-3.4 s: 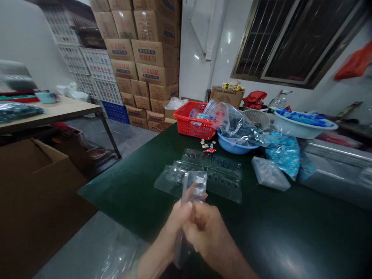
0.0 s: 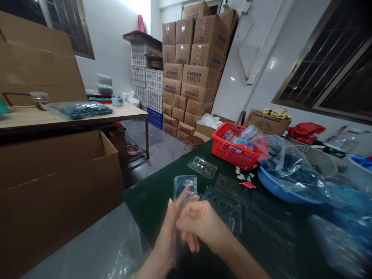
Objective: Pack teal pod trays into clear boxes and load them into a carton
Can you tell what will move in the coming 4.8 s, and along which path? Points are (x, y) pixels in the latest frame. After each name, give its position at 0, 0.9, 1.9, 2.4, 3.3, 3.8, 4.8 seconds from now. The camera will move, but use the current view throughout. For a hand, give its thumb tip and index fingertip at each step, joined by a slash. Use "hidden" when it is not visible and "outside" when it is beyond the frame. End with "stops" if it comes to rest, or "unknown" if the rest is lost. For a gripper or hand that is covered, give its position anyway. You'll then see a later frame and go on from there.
thin stack of clear plastic trays: (185, 213) (173, 202) (123, 200) (151, 212) (153, 219) (156, 218) (162, 204)
left hand: (172, 199)/(188, 191) (170, 198)/(176, 187) (107, 193)/(129, 184) (142, 203)/(155, 184) (133, 206)/(164, 188) (136, 203)/(171, 188) (148, 195)/(148, 192)
right hand: (175, 223)/(182, 227) (167, 223)/(167, 227) (189, 183)/(185, 182) (175, 206)/(178, 204) (146, 245)/(151, 245) (151, 241)/(153, 246) unknown

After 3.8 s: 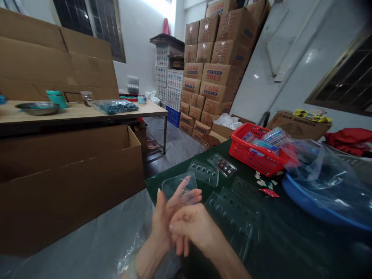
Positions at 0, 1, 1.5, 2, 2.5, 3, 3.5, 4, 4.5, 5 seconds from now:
thin stack of clear plastic trays: (180, 203) (179, 192) (194, 198) (213, 181) stops
clear plastic blister tray: (203, 172) (203, 172) (203, 172) (206, 170) (207, 168) (215, 168) (220, 168) stops
clear plastic blister tray: hidden hidden hidden (202, 249) (202, 249) (202, 249) (202, 249) (221, 240) (230, 241) (238, 263)
clear plastic blister tray: (229, 222) (229, 222) (229, 222) (228, 219) (221, 226) (222, 224) (221, 222) (230, 208) (230, 208) (227, 214)
clear plastic blister tray: (239, 205) (239, 205) (239, 205) (239, 205) (239, 205) (239, 205) (239, 205) (253, 206) (255, 201) (263, 201)
left hand: (159, 188)/(189, 180) (167, 184)/(167, 182) (184, 186)/(184, 177) (191, 181)/(201, 177) (197, 171)/(199, 174) (207, 170)/(207, 174) (217, 175)/(221, 175) (246, 227)/(259, 207) (250, 218)/(261, 200) (230, 186)/(234, 171)

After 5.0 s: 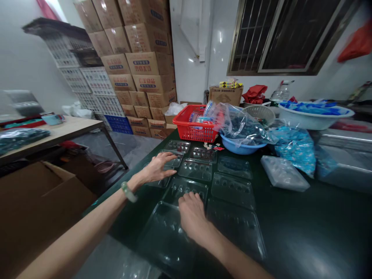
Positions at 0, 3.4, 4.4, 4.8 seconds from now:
clear plastic blister tray: (186, 194) (178, 187) stops
thick stack of clear plastic trays: hidden (221, 198) (193, 193) (189, 196)
left hand: (175, 171)/(177, 157) (222, 192)/(227, 186) (202, 188)/(194, 166) (191, 189)/(194, 182)
right hand: (186, 211)/(181, 208) (221, 204)/(236, 214) (199, 194)/(200, 204) (195, 196)/(196, 206)

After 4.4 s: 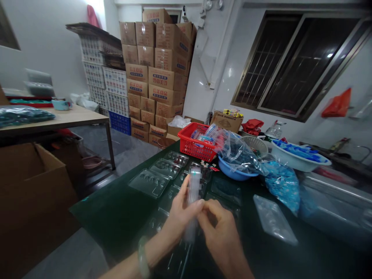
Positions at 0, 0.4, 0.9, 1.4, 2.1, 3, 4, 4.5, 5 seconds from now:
thick stack of clear plastic trays: (192, 205) (189, 207) (192, 214) (192, 215) (192, 216) (193, 217) (194, 215) (194, 216) (189, 213)
left hand: (203, 202)/(195, 180) (191, 201)/(193, 196) (186, 206)/(192, 210) unknown
right hand: (199, 207)/(198, 217) (196, 208)/(195, 218) (188, 216)/(186, 222) (189, 215)/(187, 218) (191, 216)/(188, 220) (192, 214)/(191, 220) (192, 214)/(192, 220) (193, 214)/(193, 222) (199, 217)/(200, 223)

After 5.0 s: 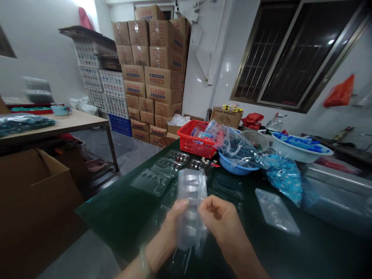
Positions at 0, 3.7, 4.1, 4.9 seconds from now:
stack of clear plastic trays: (277, 212) outside outside outside
thick stack of clear plastic trays: (189, 209) hidden (246, 220) (251, 240)
clear plastic blister tray: (202, 213) hidden (204, 190) (204, 190)
right hand: (199, 212)/(200, 218) outside outside/(358, 271) (254, 245)/(261, 252)

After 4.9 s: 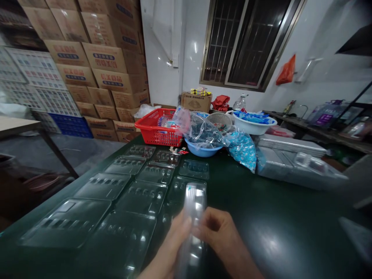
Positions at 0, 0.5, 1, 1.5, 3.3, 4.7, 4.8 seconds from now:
thick stack of clear plastic trays: (194, 226) (190, 227) (176, 205) (178, 205) (189, 221) (196, 237) (195, 237)
left hand: (192, 215)/(200, 212) (197, 217)/(189, 194) (176, 203)/(182, 200) (175, 205)/(180, 200) (197, 219)/(187, 194) (202, 224)/(205, 216) (201, 225)/(207, 223)
right hand: (194, 232)/(205, 234) (193, 228)/(198, 230) (237, 182)/(236, 187) (230, 181)/(225, 180) (188, 233)/(190, 240) (197, 247)/(198, 257) (195, 246)/(197, 259)

